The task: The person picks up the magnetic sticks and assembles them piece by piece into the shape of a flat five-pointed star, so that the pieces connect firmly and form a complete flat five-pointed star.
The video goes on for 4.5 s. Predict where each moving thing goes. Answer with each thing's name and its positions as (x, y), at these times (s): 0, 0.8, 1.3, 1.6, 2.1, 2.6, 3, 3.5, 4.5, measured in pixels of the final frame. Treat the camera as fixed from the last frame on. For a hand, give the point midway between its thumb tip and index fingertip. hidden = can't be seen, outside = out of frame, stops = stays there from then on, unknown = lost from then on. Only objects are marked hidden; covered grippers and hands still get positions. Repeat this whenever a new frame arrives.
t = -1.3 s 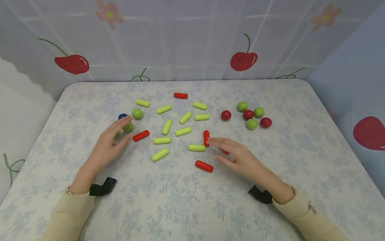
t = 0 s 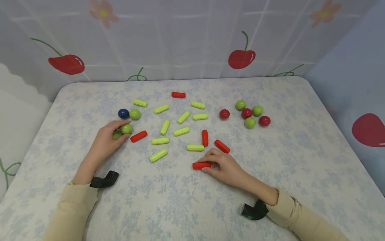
red magnetic stick: (202, 165) (203, 162) (202, 163) (203, 165) (204, 167) (206, 170) (205, 174) (202, 176) (202, 177)
green magnetic ball: (126, 129) (178, 158) (187, 161) (189, 162) (194, 161) (196, 160) (196, 158) (196, 160) (200, 160)
lime green magnetic stick: (158, 155) (158, 155) (158, 155) (158, 155) (158, 155) (159, 154) (173, 156) (182, 157) (185, 158)
left hand: (132, 129) (183, 160) (191, 163) (192, 163) (183, 153) (161, 158) (175, 159) (184, 160) (171, 150)
right hand: (202, 167) (203, 163) (201, 165) (197, 165) (195, 162) stops

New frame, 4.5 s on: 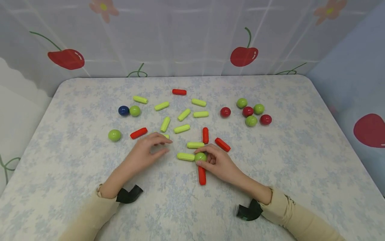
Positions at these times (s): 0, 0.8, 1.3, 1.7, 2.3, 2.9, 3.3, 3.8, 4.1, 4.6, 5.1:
red magnetic stick: (202, 175) (202, 175) (202, 175) (202, 175) (183, 190) (186, 200) stops
green magnetic ball: (200, 159) (201, 159) (201, 158) (201, 158) (193, 177) (200, 190) (200, 191) (200, 189) (200, 189) (202, 192) (202, 192)
lime green magnetic stick: (186, 157) (187, 156) (187, 156) (186, 156) (184, 165) (193, 175) (194, 174) (194, 173) (194, 173) (197, 176) (197, 175)
green magnetic ball: (114, 135) (117, 137) (166, 153) (171, 153) (175, 153) (186, 158) (189, 159) (190, 157) (190, 157) (193, 159) (193, 159)
lime green magnetic stick: (162, 137) (162, 137) (162, 137) (162, 137) (162, 137) (162, 137) (160, 140) (172, 153) (175, 155) (178, 156) (179, 156)
left hand: (171, 148) (123, 138) (170, 154) (176, 155) (178, 153) (184, 156) (161, 143) (173, 155) (177, 156) (171, 148) (142, 132)
right hand: (197, 158) (198, 158) (198, 158) (198, 158) (195, 163) (188, 158) (190, 159) (191, 156) (190, 156) (189, 158) (189, 159)

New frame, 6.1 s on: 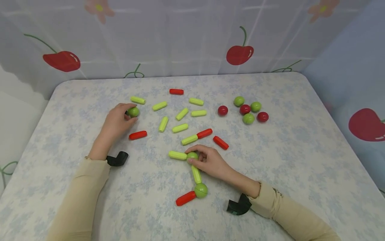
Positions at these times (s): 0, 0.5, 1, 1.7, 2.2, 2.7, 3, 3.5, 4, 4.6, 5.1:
red magnetic stick: (186, 198) (186, 198) (187, 198) (185, 194) (183, 198) (182, 200) (182, 200) (182, 200) (182, 207) stops
green magnetic ball: (201, 190) (201, 190) (203, 190) (201, 188) (200, 197) (199, 200) (199, 200) (199, 200) (199, 209) (201, 216) (200, 214)
lime green magnetic stick: (196, 174) (196, 174) (198, 174) (198, 172) (201, 180) (202, 182) (202, 182) (202, 182) (203, 190) (207, 197) (206, 196)
green magnetic ball: (192, 158) (193, 157) (194, 157) (195, 155) (202, 160) (203, 162) (204, 161) (203, 162) (207, 173) (213, 180) (213, 179)
lime green magnetic stick: (177, 155) (178, 155) (180, 155) (181, 153) (188, 156) (191, 157) (190, 157) (191, 156) (195, 162) (203, 171) (203, 169)
green magnetic ball: (134, 112) (151, 133) (165, 151) (166, 150) (175, 150) (177, 151) (178, 150) (178, 149) (184, 152) (193, 154) (193, 153)
red magnetic stick: (138, 135) (138, 135) (138, 135) (138, 135) (138, 135) (138, 135) (138, 135) (160, 150) (170, 154) (178, 155) (178, 153)
left hand: (138, 113) (155, 134) (169, 153) (172, 151) (178, 151) (156, 132) (139, 136) (162, 153) (172, 156) (178, 159) (183, 208)

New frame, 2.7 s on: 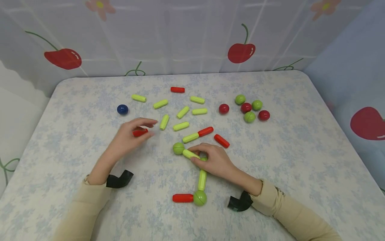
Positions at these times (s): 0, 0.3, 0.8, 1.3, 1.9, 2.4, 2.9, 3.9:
red magnetic stick: (183, 198) (183, 198) (183, 198) (183, 204) (184, 208) (185, 207) (173, 195) (173, 192)
green magnetic ball: (200, 198) (200, 198) (200, 198) (200, 206) (201, 214) (200, 212) (186, 207) (184, 205)
lime green magnetic stick: (202, 180) (202, 180) (202, 180) (204, 188) (207, 195) (207, 194) (198, 193) (198, 195)
green magnetic ball: (204, 160) (204, 160) (204, 160) (208, 172) (214, 178) (214, 177) (210, 180) (212, 185)
lime green magnetic stick: (191, 155) (191, 155) (191, 155) (196, 160) (204, 169) stops
green magnetic ball: (178, 149) (179, 148) (179, 147) (185, 150) (194, 153) stops
red magnetic stick: (140, 133) (139, 133) (161, 148) (171, 152) (179, 153) (179, 151) stops
left hand: (157, 130) (140, 134) (163, 151) (173, 154) (179, 157) (183, 205) (170, 195) (130, 110)

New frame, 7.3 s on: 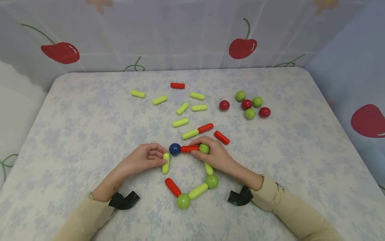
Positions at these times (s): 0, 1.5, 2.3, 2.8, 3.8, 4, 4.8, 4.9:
left hand: (169, 159) (171, 158) (172, 157) (173, 155) (182, 198) (180, 198) (175, 190) (169, 180)

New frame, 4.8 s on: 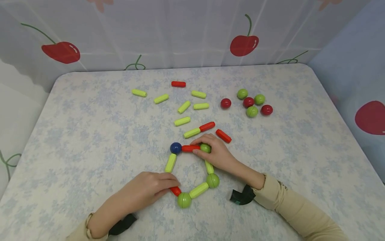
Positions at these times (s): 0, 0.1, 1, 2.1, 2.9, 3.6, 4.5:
green magnetic ball: (259, 99) (259, 99) (259, 99) (264, 100) (264, 98) (172, 163) (165, 174)
left hand: (177, 189) (171, 179) (143, 105) (178, 135) (179, 145) stops
right hand: (194, 149) (194, 148) (194, 148) (251, 94) (263, 95) (172, 164) (163, 176)

